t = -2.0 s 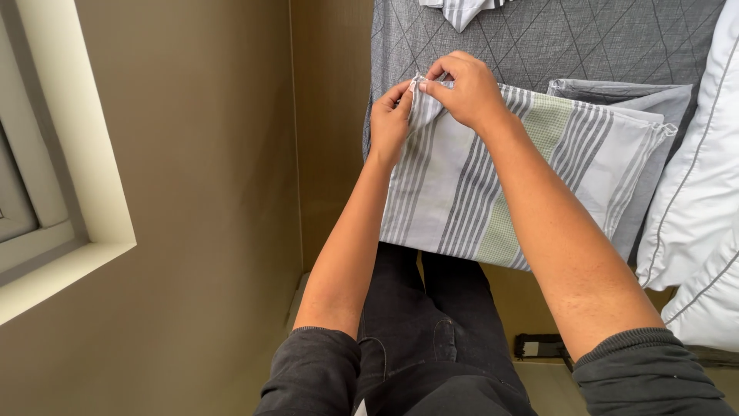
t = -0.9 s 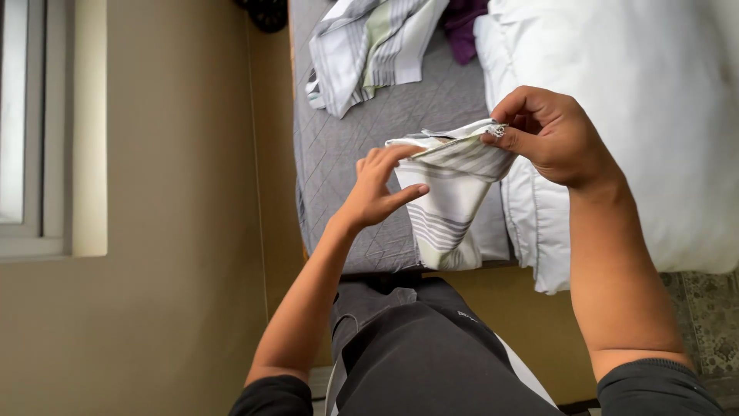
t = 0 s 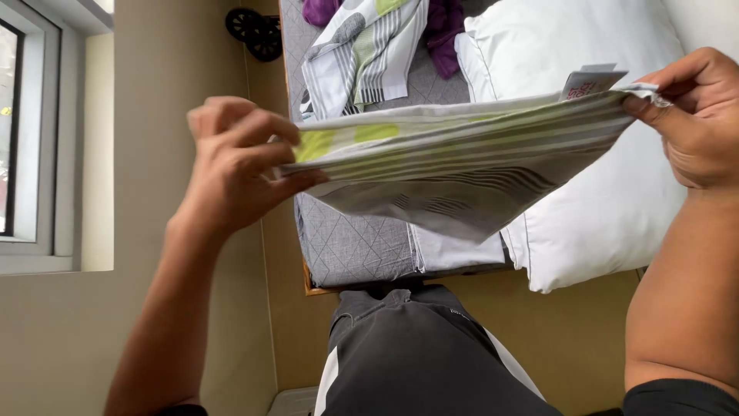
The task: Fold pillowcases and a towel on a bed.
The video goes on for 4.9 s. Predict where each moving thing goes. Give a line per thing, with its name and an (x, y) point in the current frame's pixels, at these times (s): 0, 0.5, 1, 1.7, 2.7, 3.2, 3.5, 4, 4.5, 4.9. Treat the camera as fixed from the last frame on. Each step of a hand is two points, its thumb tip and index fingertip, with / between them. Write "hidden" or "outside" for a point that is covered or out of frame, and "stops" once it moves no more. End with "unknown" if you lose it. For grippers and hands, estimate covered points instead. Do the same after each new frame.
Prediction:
white, gray and green striped pillowcase: (456, 162) (354, 146) (326, 158) (337, 156) (341, 124) (377, 201) (368, 200) (364, 186) (357, 194) (354, 197)
left hand: (323, 182)/(300, 162) (197, 120)/(161, 114) (177, 128)/(137, 124) (182, 133)/(150, 125) (199, 81)/(169, 81) (208, 204)/(194, 176) (251, 106)/(257, 108) (319, 254)/(301, 261) (310, 275)/(311, 281) (312, 281)/(306, 282)
right hand: (631, 96)/(655, 94) (551, 75)/(558, 57) (517, 122)/(506, 119) (519, 111)/(524, 90) (513, 48)/(514, 53) (565, 147)/(552, 147) (465, 90)/(464, 92) (415, 230)/(424, 237) (407, 249)/(412, 256) (420, 253)/(428, 260)

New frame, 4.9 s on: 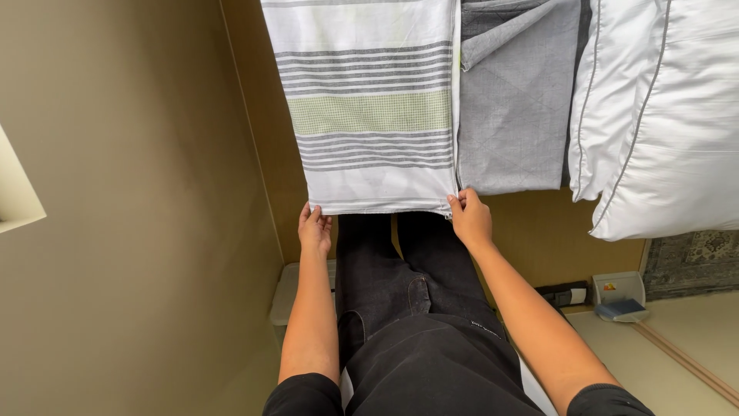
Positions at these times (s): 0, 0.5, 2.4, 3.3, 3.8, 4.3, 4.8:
white, gray and green striped pillowcase: (369, 102) (379, 103) (384, 75) (373, 90) (383, 93) (362, 72) (372, 43)
right hand: (449, 196)/(457, 203) (450, 147)/(461, 151) (458, 172)/(465, 172) (459, 195)/(461, 193) (471, 198)/(471, 185) (465, 74)/(467, 71) outside

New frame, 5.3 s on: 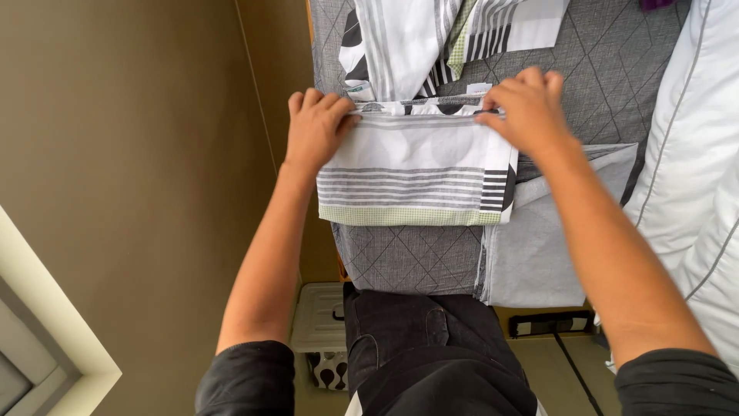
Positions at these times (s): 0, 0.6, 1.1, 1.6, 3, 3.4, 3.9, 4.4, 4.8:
white, gray and green striped pillowcase: (416, 162) (414, 165) (418, 163) (413, 166) (460, 349) (558, 355) (531, 254) (516, 243) (524, 258)
left hand: (357, 117)/(347, 111) (332, 110)/(324, 109) (344, 109)/(332, 93) (320, 136)/(291, 113) (357, 345)/(349, 312) (565, 342)/(567, 313) (525, 229)/(514, 210) (516, 215)/(498, 193) (508, 231)/(491, 218)
right hand: (475, 122)/(488, 104) (497, 126)/(511, 113) (491, 102)/(497, 86) (481, 124)/(506, 89) (569, 411)/(579, 386) outside (502, 340)/(513, 325) (575, 263)/(594, 246) (608, 229)/(609, 214)

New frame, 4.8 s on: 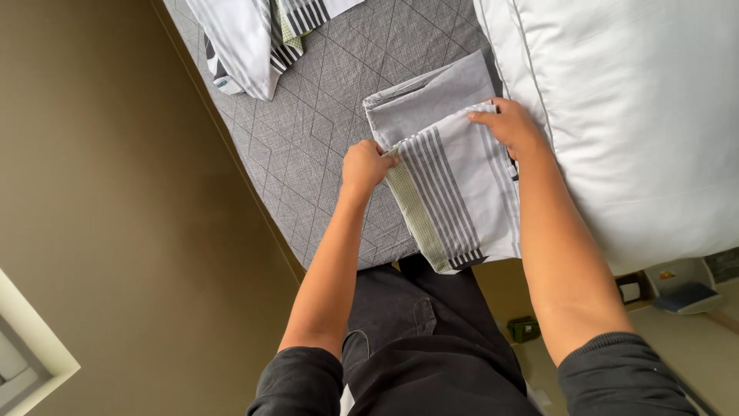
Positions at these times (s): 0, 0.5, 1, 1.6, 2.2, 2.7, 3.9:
white, gray and green striped pillowcase: (456, 191) (446, 169) (444, 163) (444, 163) (444, 163) (444, 163) (416, 223)
left hand: (397, 161)/(383, 159) (395, 109)/(389, 117) (412, 108)/(403, 87) (410, 116)/(398, 89) (396, 119)/(385, 92) (438, 232)/(433, 202) (380, 273)/(379, 277)
right hand: (469, 118)/(475, 110) (479, 76)/(488, 68) (425, 99)/(425, 74) (436, 98)/(442, 69) (459, 218)/(482, 195) (510, 209)/(529, 189) (459, 260)/(486, 244)

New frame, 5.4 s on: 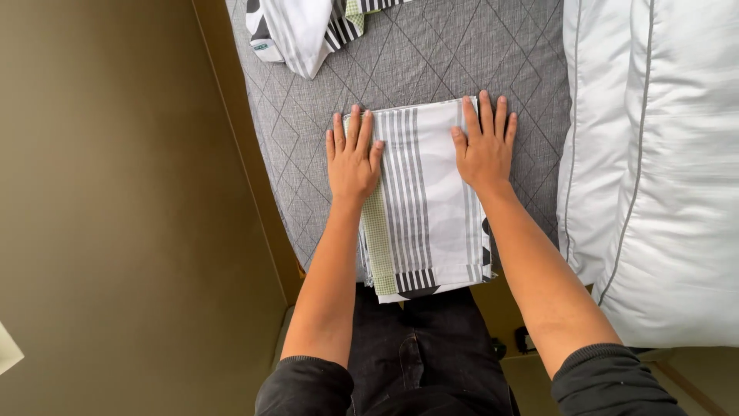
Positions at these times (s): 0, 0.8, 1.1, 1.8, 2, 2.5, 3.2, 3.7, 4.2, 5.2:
white, gray and green striped pillowcase: (421, 199) (421, 199) (421, 199) (404, 237) (376, 255) (352, 263) (344, 273) stops
striped pillowcase with black and green drop pattern: (309, 29) (309, 29) (309, 29) (309, 29) (309, 29) (309, 29) (309, 29) outside (460, 269) (534, 373)
left hand: (380, 140)/(367, 110) (366, 138)/(345, 110) (392, 257)/(381, 232) (361, 282)/(350, 280) (323, 284)/(315, 282) (331, 305)/(328, 302) (254, 193)/(221, 178) (300, 120)/(298, 120) outside outside
right hand: (453, 128)/(468, 97) (442, 122)/(458, 90) (442, 238)/(458, 211) (441, 262)/(469, 251) (400, 277)/(425, 259) (394, 253)/(413, 238) (430, 244)/(450, 221) (430, 222)/(445, 200) (457, 335)/(488, 319) outside

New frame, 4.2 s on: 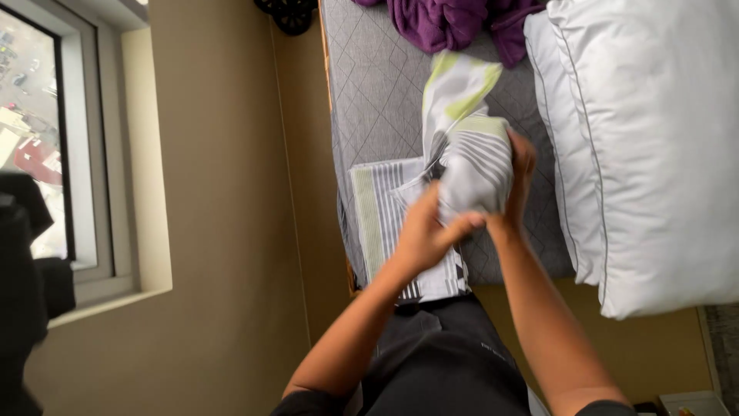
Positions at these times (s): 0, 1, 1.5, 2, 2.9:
striped pillowcase with black and green drop pattern: (468, 144) (510, 175) (481, 166) (497, 179) (529, 196)
left hand: (475, 219)/(461, 192) (477, 231)/(492, 198) (343, 189)/(346, 172) (346, 180)/(346, 175) (363, 250)/(375, 237)
right hand: (471, 177)/(487, 156) (693, 130)/(688, 123) outside outside outside

